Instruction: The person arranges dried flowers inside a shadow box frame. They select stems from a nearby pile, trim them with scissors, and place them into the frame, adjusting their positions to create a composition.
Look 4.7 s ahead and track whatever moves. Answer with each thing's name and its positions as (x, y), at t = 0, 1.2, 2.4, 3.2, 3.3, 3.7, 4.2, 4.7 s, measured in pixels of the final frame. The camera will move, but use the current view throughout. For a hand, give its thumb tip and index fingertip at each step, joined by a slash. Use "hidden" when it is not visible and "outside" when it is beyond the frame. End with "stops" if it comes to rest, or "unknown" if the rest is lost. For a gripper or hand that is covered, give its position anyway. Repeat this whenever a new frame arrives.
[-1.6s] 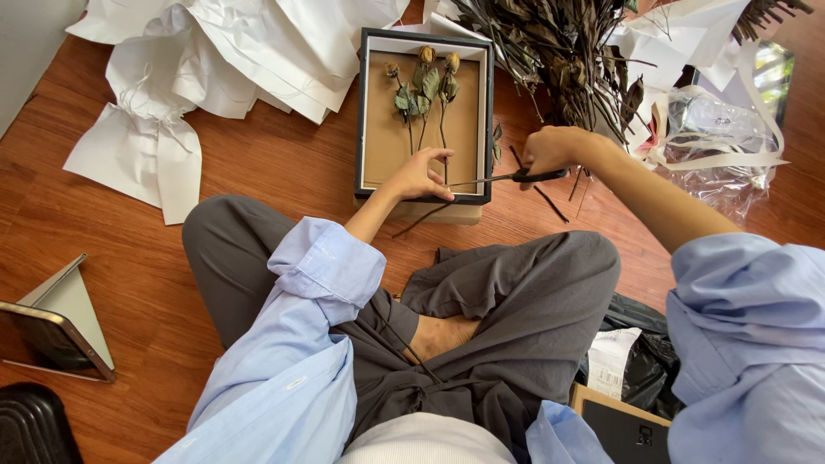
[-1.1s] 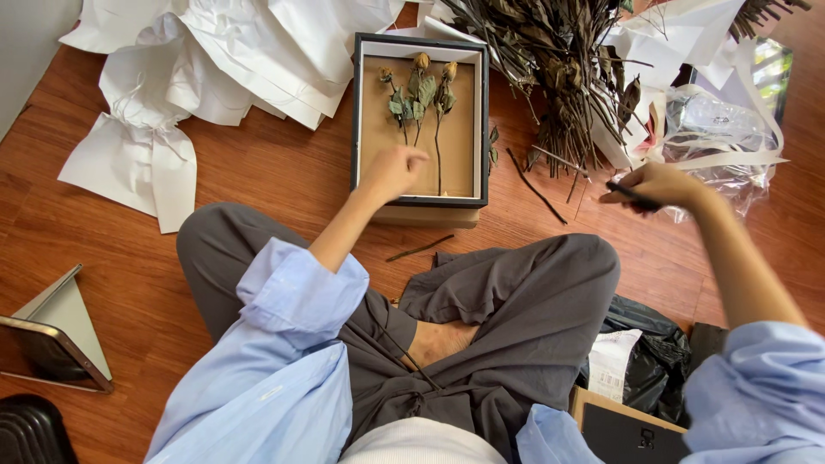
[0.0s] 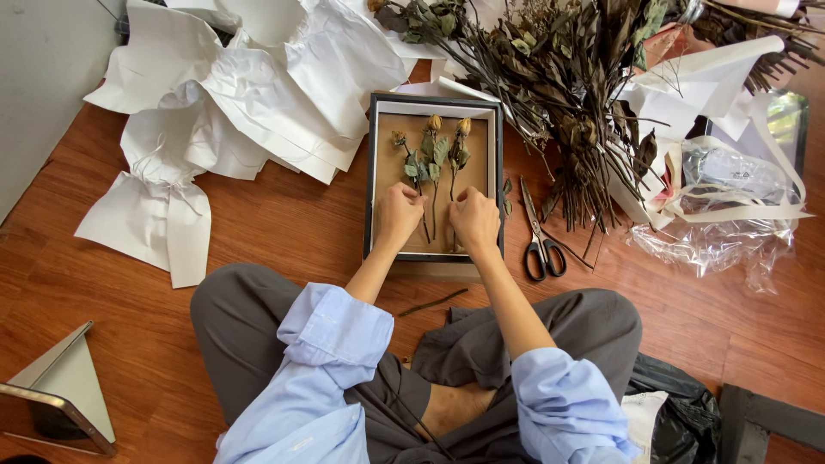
short brown stem cutting: (432, 303) (420, 311) (557, 229) hidden hidden hidden hidden hidden
left hand: (426, 194)/(416, 196) (405, 198)/(397, 202) (535, 256)/(534, 251) (422, 241)/(429, 191) (421, 237)/(431, 190) (422, 232)/(431, 205) (420, 175)/(408, 168) (426, 195)/(420, 195)
right hand: (450, 201)/(460, 196) (449, 310)/(443, 300) (554, 230)/(563, 230) (437, 242)/(434, 204) (433, 243)/(433, 205) (432, 238)/(433, 211) (443, 179)/(457, 181) (431, 203)/(437, 203)

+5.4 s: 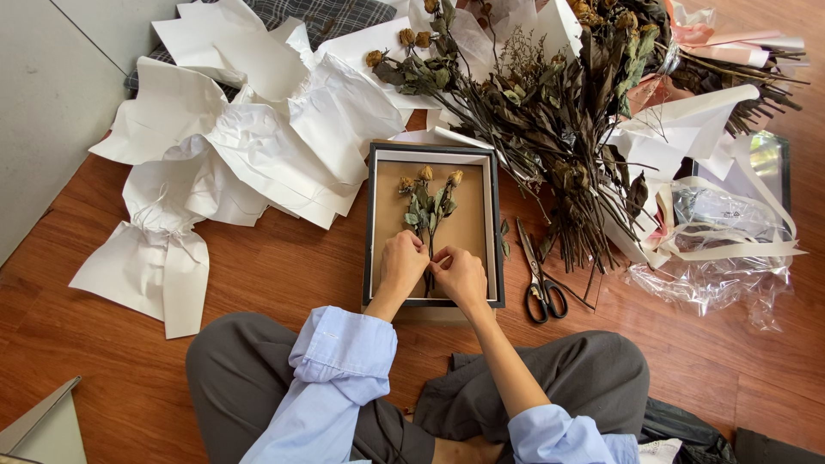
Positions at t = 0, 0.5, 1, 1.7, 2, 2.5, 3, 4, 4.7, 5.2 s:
dried rose with large orange-brown head: hidden hidden hidden (399, 80) (406, 62) (424, 52) (424, 52) (447, 29) (455, 71) (438, 141)
dried rose with dark leaves: hidden hidden hidden hidden hidden (446, 16) outside (472, 5) (473, 61) (456, 137)
left hand: (424, 245)/(418, 246) (425, 246)/(419, 245) (417, 194)/(412, 201) (437, 101)/(436, 110) (452, 92)/(451, 96) (456, 75)/(457, 81) (455, 73)/(458, 78) (471, 91)/(472, 93) (479, 134)/(474, 137) (453, 215)/(452, 224)
right hand: (430, 264)/(437, 261) (436, 264)/(441, 265) (445, 210)/(449, 214) (460, 101)/(468, 98) (469, 81)/(476, 82) (458, 88)/(464, 85) (478, 83)/(473, 81) (478, 130)/(471, 124) (475, 180)/(457, 178) (449, 251)/(432, 256)

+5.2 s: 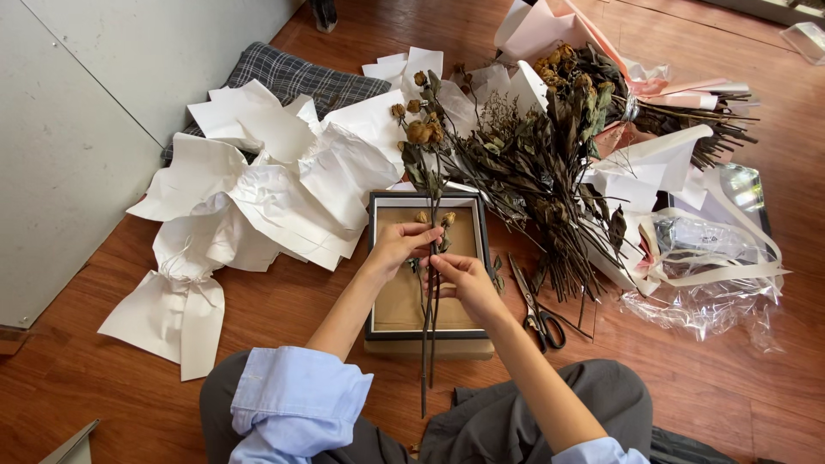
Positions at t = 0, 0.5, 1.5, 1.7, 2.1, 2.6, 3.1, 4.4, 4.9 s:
black-handled scissors: (534, 309) (534, 309) (534, 309) (534, 309) (523, 293) (527, 291) (547, 274) (477, 218) (483, 185)
dried rose with large orange-brown head: (421, 168) (420, 179) (408, 160) (397, 154) (397, 210) (423, 233) (435, 230) (431, 123) (431, 89)
dried rose with dark leaves: (436, 164) (435, 176) (421, 154) (412, 149) (410, 204) (440, 231) (450, 229) (448, 120) (446, 87)
left hand: (439, 228)/(440, 238) (439, 233)/(444, 233) (434, 207)/(439, 207) (426, 203)/(431, 206) (430, 250)/(434, 256) (446, 280)/(444, 290) (452, 275)/(449, 283) (445, 169)/(443, 174) (452, 139)/(449, 147)
right hand: (436, 257)/(423, 264) (436, 263)/(427, 263) (489, 249)/(478, 256) (533, 303)/(550, 299) (526, 324)/(552, 316) (530, 309)/(549, 311) (596, 275)/(549, 301) (487, 224)/(505, 244) (489, 200)/(502, 210)

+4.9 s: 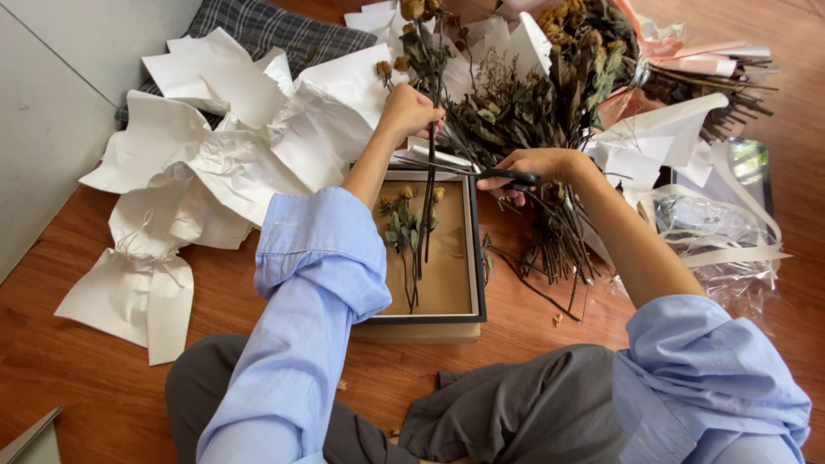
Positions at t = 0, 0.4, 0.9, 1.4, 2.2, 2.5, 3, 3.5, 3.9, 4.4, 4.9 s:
black-handled scissors: (480, 174) (494, 134) (472, 99) (478, 99) (528, 229) (514, 261) (505, 279) stops
dried rose with large orange-brown head: (420, 54) (445, 16) (426, 0) outside (391, 75) (383, 77) (378, 80) (376, 70) (383, 68) (357, 50) (408, 73)
dried rose with dark leaves: (437, 52) (461, 14) outside outside (405, 69) (397, 74) (390, 76) (389, 66) (394, 64) (369, 47) (425, 69)
dark straight stem cutting: hidden hidden hidden (402, 214) (402, 214) (402, 214) (402, 214) (402, 214) (396, 214) (436, 106) hidden
left hand: (443, 114)/(440, 123) (457, 77)/(452, 84) (439, 57)/(436, 62) (421, 50)/(420, 58) (405, 126)/(408, 128) (400, 132)/(403, 133) (398, 134)/(399, 137) (397, 124)/(397, 128) (398, 121)/(398, 127) (372, 108)/(375, 108) (418, 141)/(418, 140)
right hand: (485, 186)/(498, 196) (501, 148)/(510, 159) (480, 123)/(482, 118) (486, 119)/(501, 121) (530, 256)/(549, 254) (518, 285)/(530, 279) (475, 163)/(482, 151) (443, 130)/(448, 117) (423, 192)/(415, 186) (463, 106)/(463, 87) (422, 105)/(426, 107)

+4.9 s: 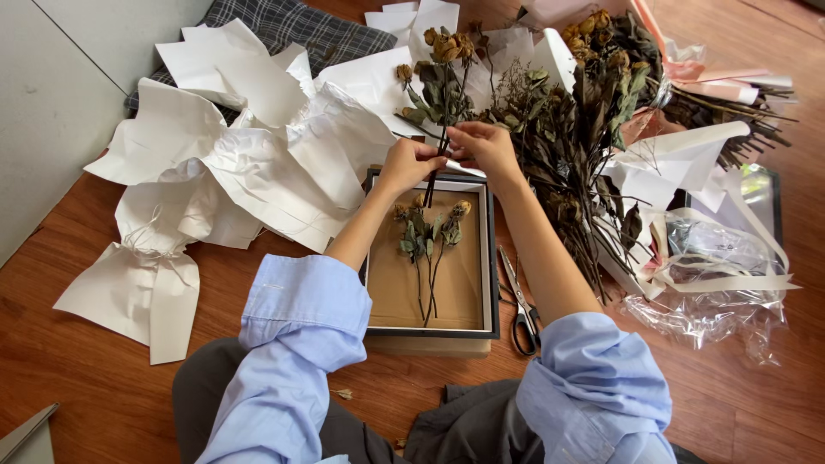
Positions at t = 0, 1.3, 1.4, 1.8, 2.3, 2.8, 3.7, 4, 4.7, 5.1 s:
dried rose with large orange-brown head: (440, 90) (391, 237) (393, 235) (393, 232) (395, 233) (403, 228) (420, 194) (442, 131) (455, 84) (466, 74)
dried rose with dark leaves: (458, 88) (472, 237) (474, 239) (462, 237) (460, 237) (452, 234) (464, 232) stops
left hand: (444, 160)/(443, 159) (410, 279)/(407, 278) (408, 278)/(405, 275) (405, 279)/(398, 270) (408, 278)/(402, 274) (420, 274)/(415, 272) (417, 253)/(420, 247) (434, 196)/(435, 197) (454, 134)/(453, 145) (456, 124)/(454, 129)
right hand: (453, 127)/(456, 126) (452, 279)/(457, 277) (453, 281)/(457, 278) (448, 275)/(452, 276) (448, 270)/(452, 275) (437, 264)/(442, 271) (451, 261)/(460, 276) (467, 154)/(456, 157) (462, 90)/(470, 86) (464, 88)/(468, 97)

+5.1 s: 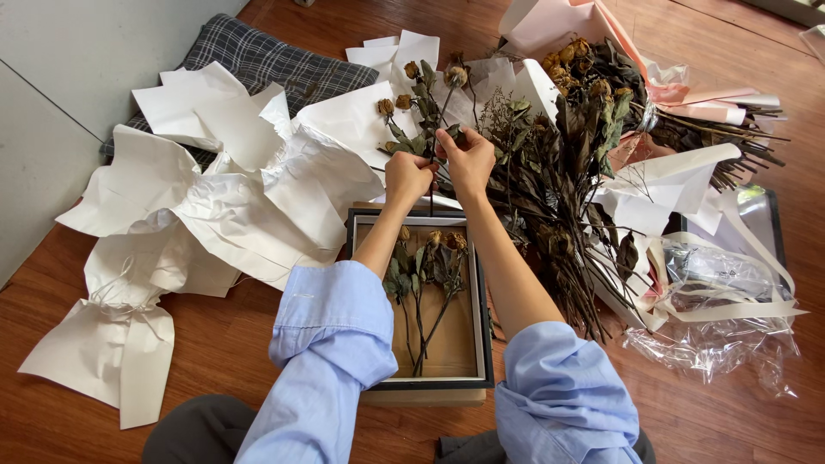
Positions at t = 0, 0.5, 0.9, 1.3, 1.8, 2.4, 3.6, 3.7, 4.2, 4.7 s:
dried yellow rose with pale leaves: (409, 264) (409, 264) (409, 264) (409, 264) (409, 264) (409, 264) (409, 264) (391, 256) (451, 215) (437, 194)
dried rose with large orange-brown head: (441, 116) (426, 128) (424, 137) (402, 181) (407, 185) (386, 260) (369, 252) (368, 252) (396, 264) (411, 294)
left hand: (435, 164)/(434, 169) (428, 153)/(434, 157) (418, 154)/(423, 157) (404, 159)/(408, 162) (408, 220)/(408, 223) (399, 287)/(395, 287) (381, 277)/(380, 276) (381, 278)/(379, 276) (411, 289)/(402, 292) (414, 234)/(415, 230)
right hand: (439, 131)/(444, 138) (437, 137)/(439, 139) (430, 145)/(430, 146) (456, 143)/(457, 139) (448, 243)/(452, 241) (419, 298)/(426, 301) (396, 296)/(407, 300) (394, 299)/(407, 300) (443, 271)/(450, 273) (426, 248)/(424, 250)

